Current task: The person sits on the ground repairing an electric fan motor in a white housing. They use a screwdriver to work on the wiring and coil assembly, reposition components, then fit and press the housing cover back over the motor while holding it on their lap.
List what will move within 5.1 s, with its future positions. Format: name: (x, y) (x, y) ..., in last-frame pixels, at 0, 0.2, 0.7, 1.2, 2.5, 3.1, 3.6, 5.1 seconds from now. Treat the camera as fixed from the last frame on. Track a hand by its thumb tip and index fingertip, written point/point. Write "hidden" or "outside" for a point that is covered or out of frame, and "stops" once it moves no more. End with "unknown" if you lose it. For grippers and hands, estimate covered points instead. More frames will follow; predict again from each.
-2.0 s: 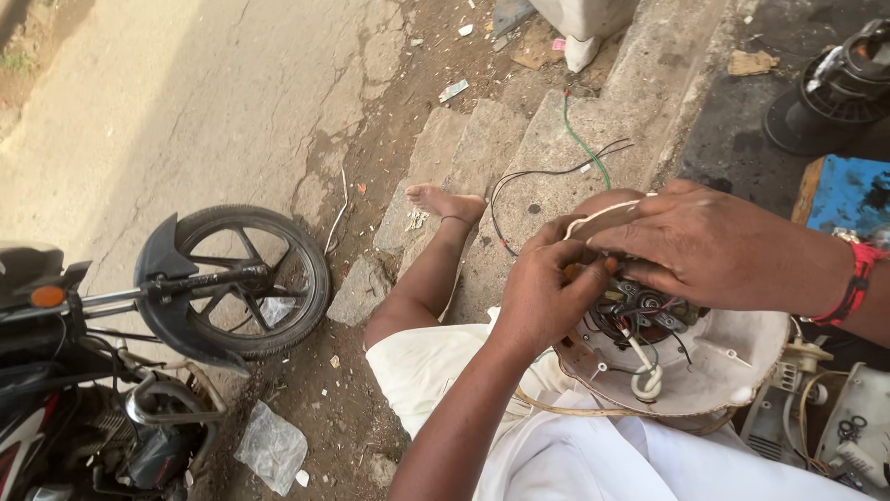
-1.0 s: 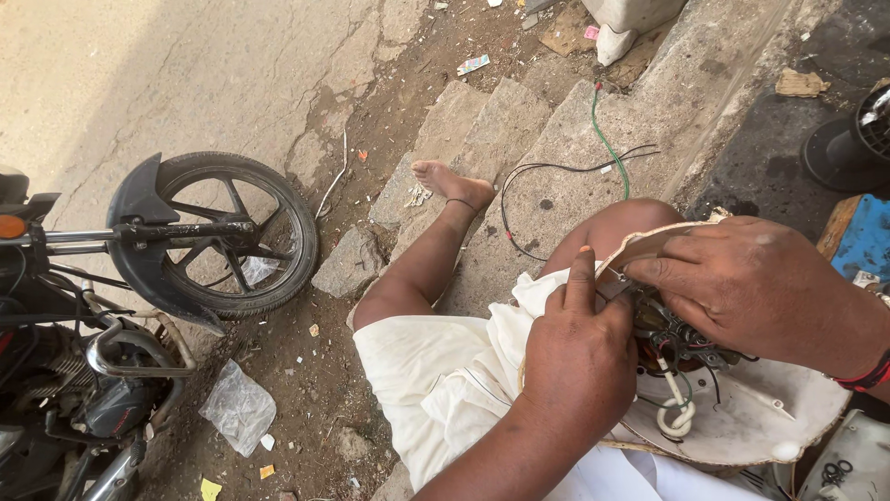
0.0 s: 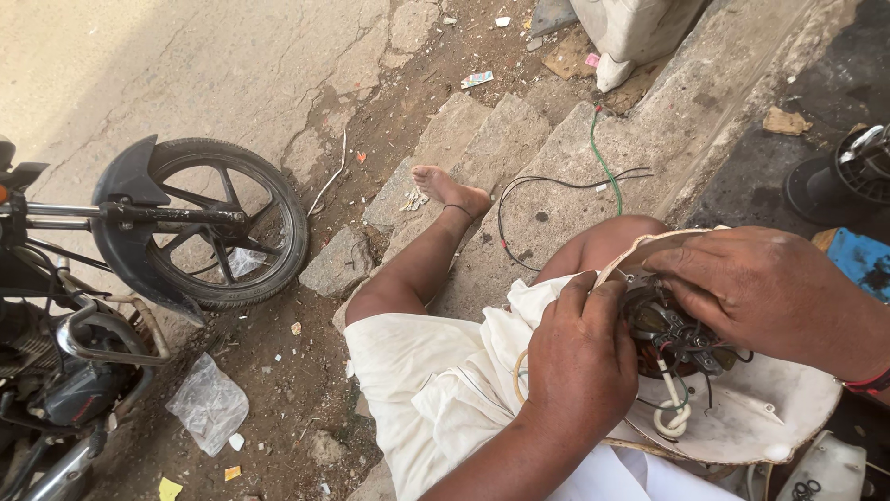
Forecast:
white plastic housing with motor and wiring: (709, 355) (710, 350) (711, 348) (716, 351) (714, 338) (700, 339) (682, 340) (704, 338)
left hand: (621, 330)/(617, 286) (650, 331)/(633, 277) (638, 319)/(625, 301) (630, 313)/(620, 298) (633, 342)/(620, 323) (621, 335)/(604, 316) (593, 345)/(588, 307) (628, 342)/(609, 324)
right hand: (665, 297)/(644, 253) (662, 295)/(647, 255) (667, 301)/(665, 273) (678, 322)/(645, 304) (658, 307)/(636, 286) (647, 303)/(623, 287) (632, 298)/(607, 281) (650, 302)/(631, 288)

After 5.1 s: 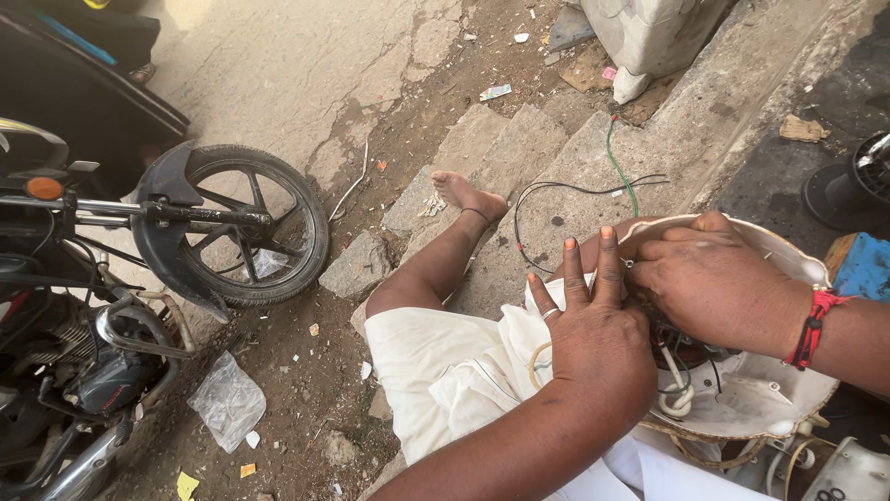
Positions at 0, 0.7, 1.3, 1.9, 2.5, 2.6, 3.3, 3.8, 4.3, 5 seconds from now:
white plastic housing with motor and wiring: (716, 337) (739, 339) (739, 341) (747, 352) (763, 360) (764, 359) (760, 358) stops
left hand: (641, 340)/(623, 323) (655, 348)/(648, 329) (646, 345)/(654, 304) (696, 362)/(675, 286) (726, 383)/(712, 302) (726, 381)/(712, 301) (727, 383)/(715, 308) (727, 379)/(714, 304) (723, 377)/(710, 305) (719, 374)/(703, 302)
right hand: (663, 301)/(645, 289) (687, 298)/(662, 281) (695, 307)/(679, 290) (800, 332)/(757, 296) (816, 350)/(777, 315) (811, 347)/(775, 316) (753, 340)/(740, 313) (749, 326)/(742, 304) (741, 329)/(733, 309) (750, 338)/(728, 314)

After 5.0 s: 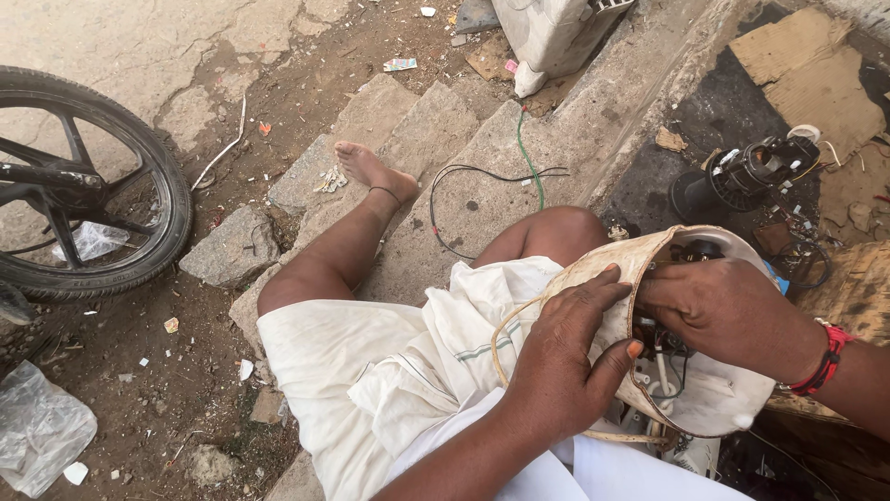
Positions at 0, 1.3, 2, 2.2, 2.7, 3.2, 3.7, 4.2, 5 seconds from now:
left hand: (634, 351)/(622, 285) (621, 355)/(609, 291) (623, 342)/(612, 281) (628, 342)/(616, 280) (628, 343)/(619, 281) (631, 340)/(619, 280) (621, 333)/(608, 277) (606, 337)/(595, 278) (592, 326)/(585, 295)
right hand: (645, 316)/(628, 295) (631, 321)/(623, 311) (634, 300)/(627, 293) (635, 299)/(625, 288) (657, 305)/(631, 288) (664, 303)/(630, 291) (659, 309)/(631, 300) (653, 301)/(616, 296) (620, 303)/(589, 288)

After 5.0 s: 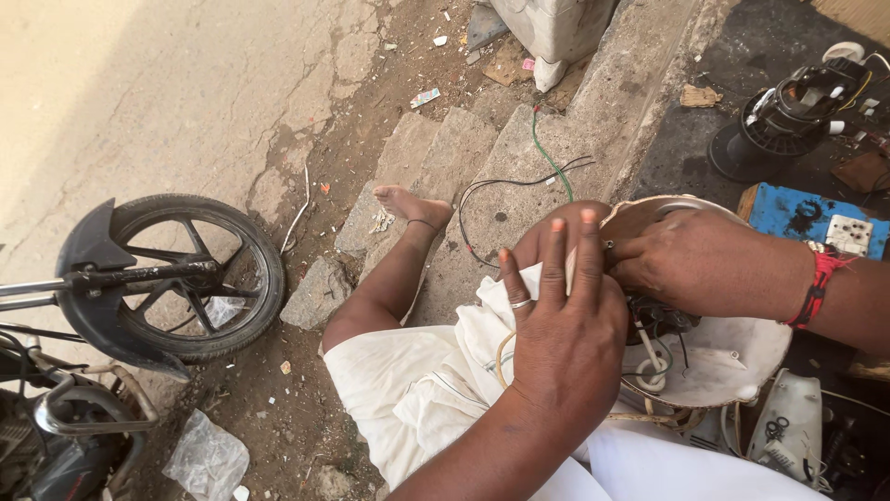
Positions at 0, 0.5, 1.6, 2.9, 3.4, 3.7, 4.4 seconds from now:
white plastic housing with motor and wiring: (681, 306) (658, 303) (619, 304) (627, 307) stops
left hand: (605, 319)/(593, 290) (578, 308)/(573, 247) (557, 260)/(539, 243) (567, 269)/(553, 252) stops
right hand: (642, 290)/(609, 279) (614, 284)/(596, 279) (585, 287)/(569, 280) (586, 282)/(574, 270) stops

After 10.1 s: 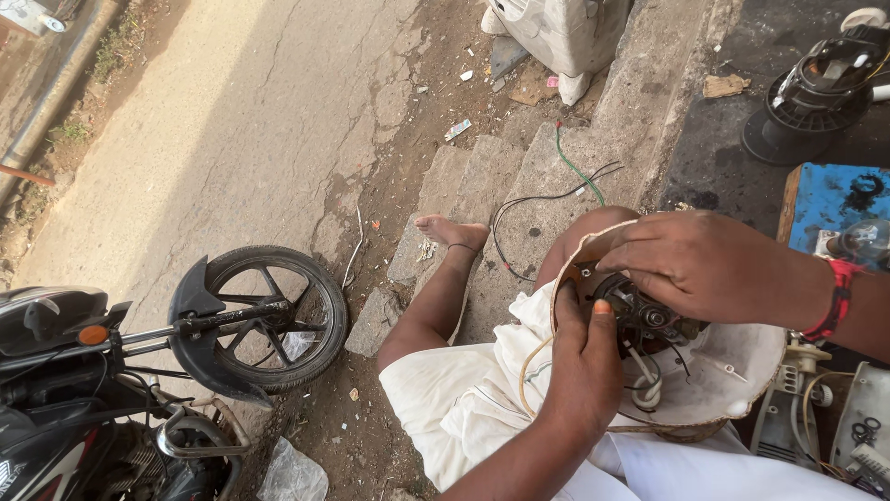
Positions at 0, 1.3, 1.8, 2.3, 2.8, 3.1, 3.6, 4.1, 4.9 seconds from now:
white plastic housing with motor and wiring: (667, 320) (672, 325) (661, 295) (670, 305) (669, 303) (662, 300) (663, 296) (657, 292) (651, 287)
left hand: (599, 303)/(579, 273) (611, 329)/(576, 268) (622, 317)/(606, 268) (632, 330)/(630, 303) (641, 339)/(648, 316) (639, 332)/(646, 307) (638, 332)/(643, 306) (633, 323)/(645, 291) (625, 317)/(633, 301)
right hand: (631, 282)/(607, 266) (704, 242)/(702, 199) (748, 286)/(761, 251) (763, 358)/(785, 303) (713, 384)/(721, 352) (682, 355)/(702, 327) (671, 330)/(675, 315) (668, 319)/(671, 304) (656, 315)/(658, 299)

